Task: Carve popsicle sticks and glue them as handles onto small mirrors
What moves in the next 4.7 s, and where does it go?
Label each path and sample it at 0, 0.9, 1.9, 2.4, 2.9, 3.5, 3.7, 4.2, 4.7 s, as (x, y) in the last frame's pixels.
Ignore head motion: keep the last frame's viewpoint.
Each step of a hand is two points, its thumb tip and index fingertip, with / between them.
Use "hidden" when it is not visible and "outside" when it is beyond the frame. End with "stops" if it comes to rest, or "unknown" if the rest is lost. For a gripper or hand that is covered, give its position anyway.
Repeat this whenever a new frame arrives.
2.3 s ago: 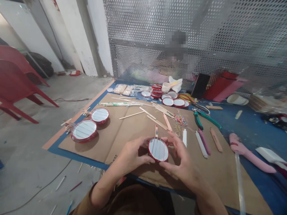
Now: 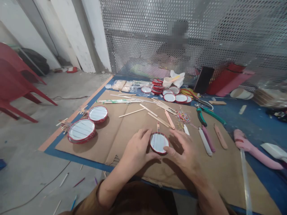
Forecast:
left hand: (160, 156)/(156, 132) (160, 157)/(155, 138) (156, 156)/(156, 137) (156, 155)/(156, 137) (155, 157)/(154, 134) (147, 148)/(154, 133) (148, 149)/(154, 137) (148, 148)/(152, 132) (141, 128)/(141, 122)
right hand: (164, 146)/(169, 130) (156, 149)/(157, 134) (158, 153)/(156, 136) (159, 154)/(156, 136) (158, 155)/(156, 136) (154, 155)/(157, 133) (152, 153)/(156, 134) (152, 152)/(156, 137) (151, 149)/(157, 134)

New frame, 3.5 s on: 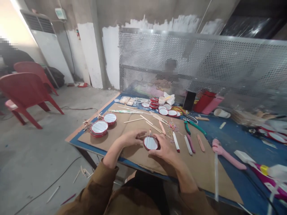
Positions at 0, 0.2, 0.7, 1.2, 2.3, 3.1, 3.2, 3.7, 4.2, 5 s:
thin wooden stick: (134, 121) (134, 121) (134, 121) (134, 121) (134, 121) (134, 121) (134, 121) (134, 121) (138, 124) (146, 130)
left hand: (144, 144)/(149, 134) (145, 145)/(150, 137) (145, 144)/(148, 134) (140, 130)/(140, 126) (142, 128)/(145, 130) (138, 126)/(142, 127) (137, 125)/(141, 127) (140, 127)/(143, 131) (136, 130)/(138, 132) (138, 134)/(141, 135)
right hand: (149, 152)/(152, 136) (148, 150)/(151, 136) (148, 148)/(151, 138) (147, 147)/(152, 136) (146, 141)/(157, 129) (146, 144)/(154, 132) (148, 144)/(155, 136) (170, 135)/(170, 139) unknown

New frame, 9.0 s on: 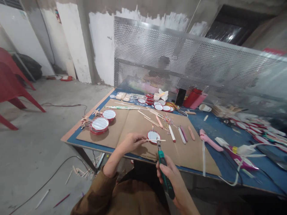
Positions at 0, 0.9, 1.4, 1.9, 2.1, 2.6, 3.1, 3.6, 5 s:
thin wooden stick: (155, 140) (155, 141) (155, 140) (149, 137) (149, 137) (150, 140) (150, 138) (146, 136) (131, 128)
green-handled cutting pliers: (162, 161) (163, 161) (162, 161) (155, 155) (154, 154) (152, 158) (152, 156) (154, 154) (182, 117)
left hand: (146, 140)/(148, 142) (146, 141)/(147, 142) (146, 140)/(146, 142) (146, 139)/(145, 140) (146, 138)/(146, 138) (146, 141)/(146, 140) (146, 140)/(146, 140) (145, 136)/(145, 140) (136, 127)/(136, 130)
right hand: (159, 162)/(157, 156) (160, 162)/(158, 158) (158, 161)/(157, 156) (151, 160)/(151, 150) (151, 160)/(149, 151) (149, 162)/(148, 153) (149, 160)/(146, 154) (156, 156)/(149, 151) (177, 119)/(185, 119)

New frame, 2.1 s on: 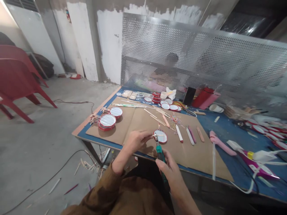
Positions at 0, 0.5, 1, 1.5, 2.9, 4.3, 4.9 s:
thin wooden stick: (156, 136) (156, 139) (156, 137) (152, 135) (137, 126) (141, 121) (141, 121)
short wooden stick piece: hidden hidden hidden hidden hidden (160, 130) (154, 132)
green-handled cutting pliers: (161, 153) (159, 157) (158, 155) (161, 153) (191, 117) stops
left hand: (153, 137)/(152, 137) (152, 139)/(152, 139) (153, 138)/(152, 138) (152, 135)/(151, 139) (142, 126)/(143, 129) (142, 123)/(139, 113) (150, 131)/(150, 132)
right hand: (157, 159)/(156, 149) (156, 160)/(155, 152) (156, 159)/(152, 153) (163, 155)/(156, 150) (186, 119)/(194, 119) (161, 130)/(159, 131) (166, 134)/(163, 135)

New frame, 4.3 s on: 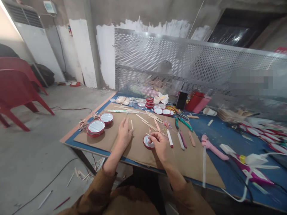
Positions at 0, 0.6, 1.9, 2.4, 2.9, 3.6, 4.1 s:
short wooden stick piece: (149, 135) (143, 137) (142, 136) stops
pink hot glue gun: (210, 145) (210, 145) (170, 147) (156, 150) (155, 148) (155, 147) (163, 147)
left hand: (132, 129)/(129, 118) (139, 136)/(139, 137) stops
right hand: (149, 135)/(148, 136) (153, 139)/(151, 140) (168, 151)/(162, 150) (152, 157)/(153, 159) (152, 155)/(154, 161) (152, 155)/(155, 162) (160, 155)/(158, 154)

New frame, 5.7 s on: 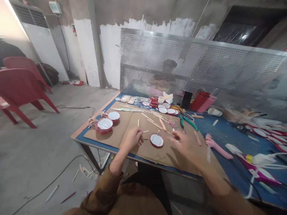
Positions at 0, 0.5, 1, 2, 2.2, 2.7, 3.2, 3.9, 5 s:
small round red-rimmed mirror: (157, 140) (155, 140) (158, 147) (156, 152) (156, 152) (156, 152) (155, 151) stops
short wooden stick piece: (145, 131) (147, 134) stops
right hand: (170, 137)/(172, 133) (151, 141)/(159, 136) (155, 151)/(159, 139) (153, 155)/(155, 143) (153, 155)/(155, 143) (153, 155)/(155, 143) (153, 154)/(154, 142) stops

